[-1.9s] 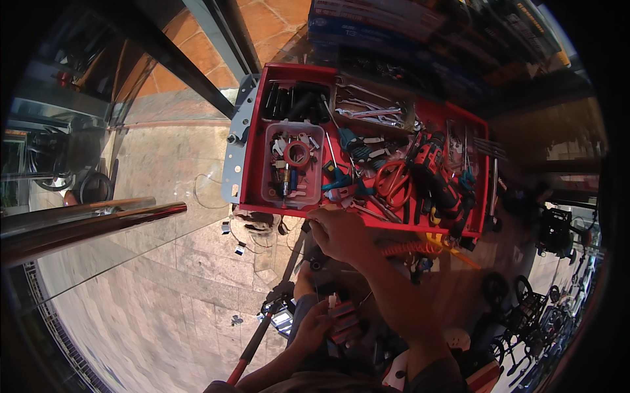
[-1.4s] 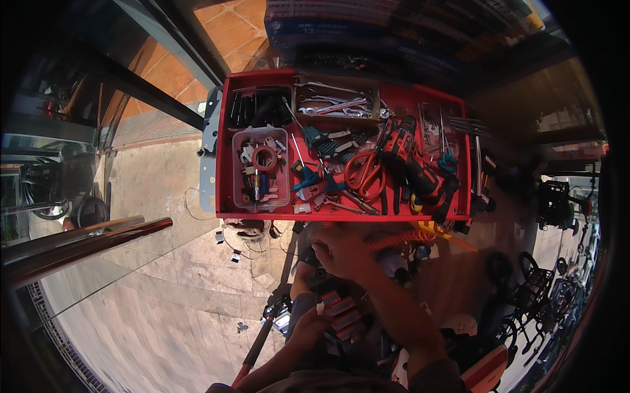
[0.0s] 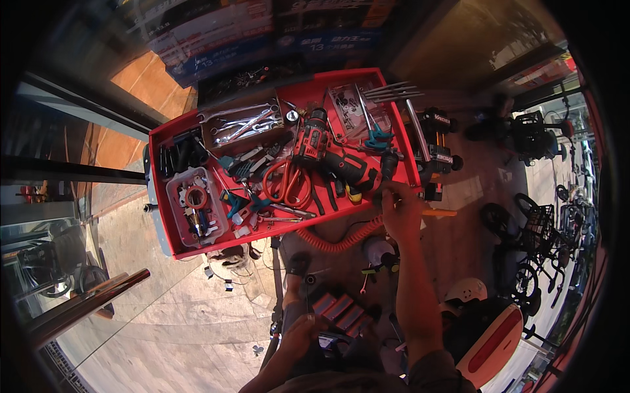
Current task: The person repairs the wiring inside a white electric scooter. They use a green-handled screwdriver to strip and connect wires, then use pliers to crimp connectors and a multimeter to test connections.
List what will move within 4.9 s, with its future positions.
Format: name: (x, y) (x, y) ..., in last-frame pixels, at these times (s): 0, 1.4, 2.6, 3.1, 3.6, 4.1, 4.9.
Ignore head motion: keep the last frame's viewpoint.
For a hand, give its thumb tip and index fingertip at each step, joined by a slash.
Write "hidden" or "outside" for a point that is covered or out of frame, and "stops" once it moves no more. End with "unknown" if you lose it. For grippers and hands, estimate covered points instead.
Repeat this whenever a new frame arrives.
red-handled scissors: (287, 181) (287, 181) (289, 178) (278, 240) outside outside outside
white plastic connector: (311, 317) (311, 314) (308, 317) (300, 311) (356, 357) outside outside
black cylindrical part with cable: (310, 280) (287, 278) (287, 280) (330, 304) (379, 327) (424, 381) outside
left hand: (314, 322)/(319, 318) (310, 319)/(318, 314) (308, 319)/(315, 316) (299, 312)/(306, 310) (353, 357)/(359, 358) outside outside
right hand: (385, 192)/(385, 185) (359, 160)/(358, 145) (290, 191)/(295, 186) (280, 264)/(280, 249) outside outside outside

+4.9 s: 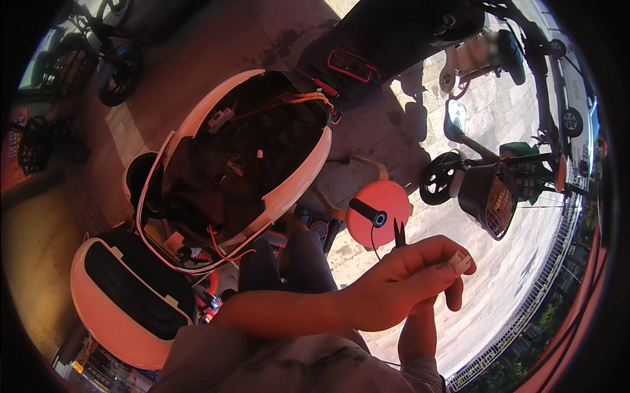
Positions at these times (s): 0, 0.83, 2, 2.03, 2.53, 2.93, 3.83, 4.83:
red-handled scissors: (400, 239) (462, 279) (417, 107) (414, 87) (339, 91) (314, 95) stops
white plastic connector: (460, 261) (408, 211) (400, 151) (402, 149) (403, 165) (365, 185) (356, 190) (359, 221)
black cylindrical part with cable: (369, 213) (404, 220) (374, 147) (378, 144) (397, 156) (357, 171) (361, 169) hidden
left hand: (445, 263)/(461, 270) (302, 173)/(294, 158) (399, 170)/(414, 185) (406, 165)/(418, 183) (410, 170)/(423, 180) (377, 191)/(387, 199) (369, 194)/(381, 200) (366, 225)/(369, 216)
right hand: (407, 255)/(397, 251) (463, 284)/(457, 275) (416, 134)/(418, 125) (421, 114)/(421, 109) (321, 100)/(319, 92) (335, 93)/(334, 87) (368, 95)/(368, 97) (419, 141)/(414, 139)

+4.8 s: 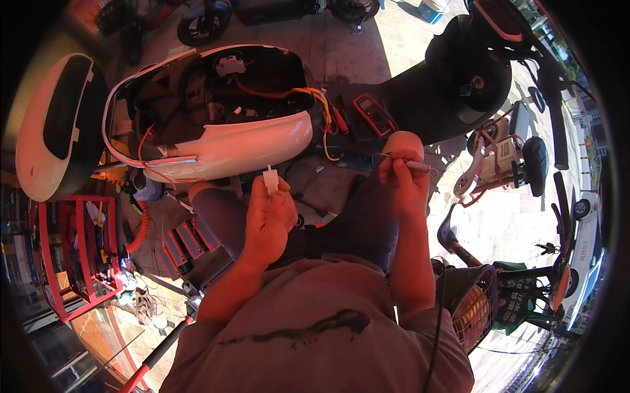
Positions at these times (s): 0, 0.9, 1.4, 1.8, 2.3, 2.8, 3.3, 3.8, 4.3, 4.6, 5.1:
white plastic connector: (271, 181) (292, 55) (307, 76) (321, 89) (323, 94) (320, 95) (318, 97) (318, 98) (318, 96) (318, 92) (320, 90)
metal spring pick tool: (417, 166) (367, 108) (352, 104) (364, 87) (373, 81) (360, 92) (349, 93) (343, 99) (348, 94) (348, 95) (353, 85)
left hand: (275, 188)/(287, 189) (286, 58)/(308, 64) (308, 80)/(317, 78) (317, 93)/(326, 91) (319, 98)/(329, 88) (314, 97)/(324, 87) (312, 98)/(321, 88) (313, 101)/(318, 89) (312, 99)/(316, 88) (311, 99)/(314, 89) (315, 99)/(312, 93)
right hand: (397, 158)/(392, 154) (354, 102)/(352, 116) (345, 94)/(340, 103) (346, 82)/(341, 88) (345, 87)/(346, 76) (339, 93)/(340, 79) (330, 93)/(334, 78) (328, 99)/(331, 84) (329, 93)/(333, 83) stops

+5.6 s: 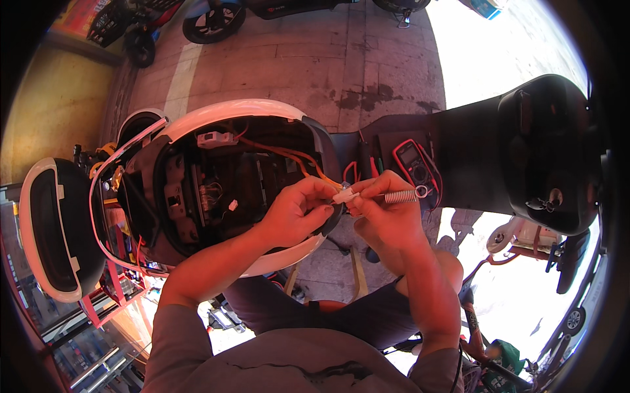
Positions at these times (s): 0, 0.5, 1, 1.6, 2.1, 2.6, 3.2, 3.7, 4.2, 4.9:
white plastic connector: (344, 196) (346, 186) (339, 188) (335, 201) (326, 203) (323, 205) (320, 207) (332, 209) (338, 189) (335, 187)
metal spring pick tool: (401, 196) (402, 191) (393, 193) (377, 230) (372, 236) (362, 242) (367, 228) (380, 231) (391, 204) (390, 199)
left hand: (329, 209)/(333, 192) (326, 201)/(324, 194) (320, 195)/(322, 193) (322, 205)/(328, 196) (319, 204)/(323, 195) (317, 207)/(319, 197) (313, 207)/(317, 199) (322, 211)/(324, 205) (326, 198)/(322, 189) (320, 192)/(317, 188)
right hand: (355, 201)/(362, 197) (357, 190)/(365, 185) (350, 190)/(358, 185) (342, 214)/(348, 205) (344, 221)/(357, 217) (344, 226)/(352, 221) (340, 218)/(353, 216) (340, 217)/(349, 216) (346, 193)/(358, 195) (346, 188)/(356, 186)

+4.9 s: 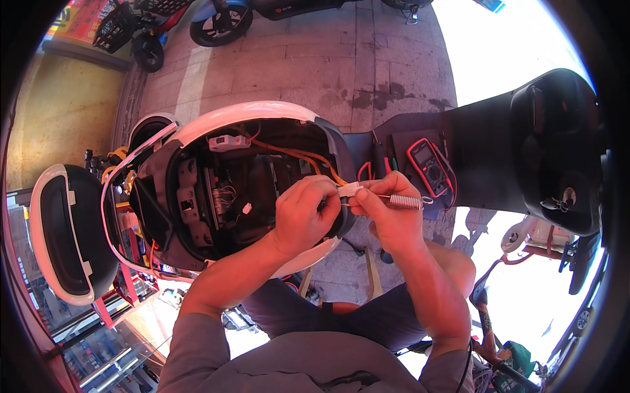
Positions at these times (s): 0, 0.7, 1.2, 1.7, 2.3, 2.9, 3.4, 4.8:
white plastic connector: (349, 190) (347, 195) (344, 198) (342, 203) (335, 210) (330, 208) (343, 201) hidden
metal spring pick tool: (406, 201) (402, 201) (398, 209) (397, 217) (381, 243) (375, 232) (386, 227) hidden
left hand: (335, 194)/(331, 191) (333, 202)/(331, 200) (331, 207)/(329, 205) (336, 214)/(338, 205) (328, 207)/(338, 199) (326, 208)/(334, 202) (332, 205)/(338, 199) (326, 196)/(332, 191)
right hand: (361, 191)/(371, 188) (357, 195)/(369, 193) (353, 203)/(365, 202) (354, 212)/(364, 207) (355, 227)/(365, 221) (349, 222)/(362, 218) (345, 210)/(357, 209) (394, 172)/(398, 169)

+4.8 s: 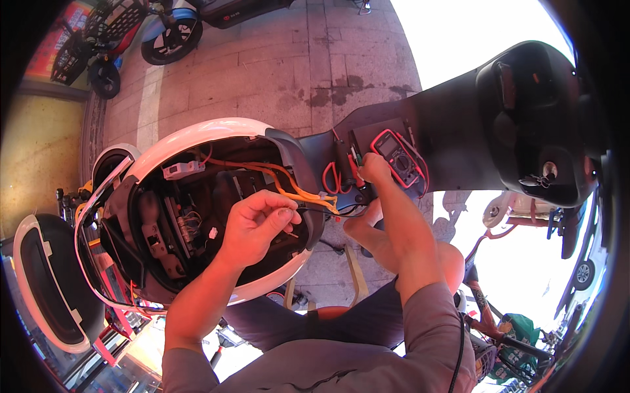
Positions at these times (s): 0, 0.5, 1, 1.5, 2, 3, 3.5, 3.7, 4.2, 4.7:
black cylindrical part with cable: hidden hidden hidden outside (180, 352) (131, 308) (157, 288) (155, 295) (148, 305) (147, 305)
left hand: (286, 213)/(292, 207) (271, 214)/(281, 205) (247, 242)/(257, 222) (392, 258)/(346, 214) (230, 324)/(192, 292) (149, 296)/(131, 279) (157, 331)/(146, 324) (206, 305)/(205, 300) (207, 278)/(198, 271) (207, 278)/(198, 272)
right hand: (361, 168)/(365, 163) (313, 191)/(297, 170) (330, 166)/(315, 164) unknown

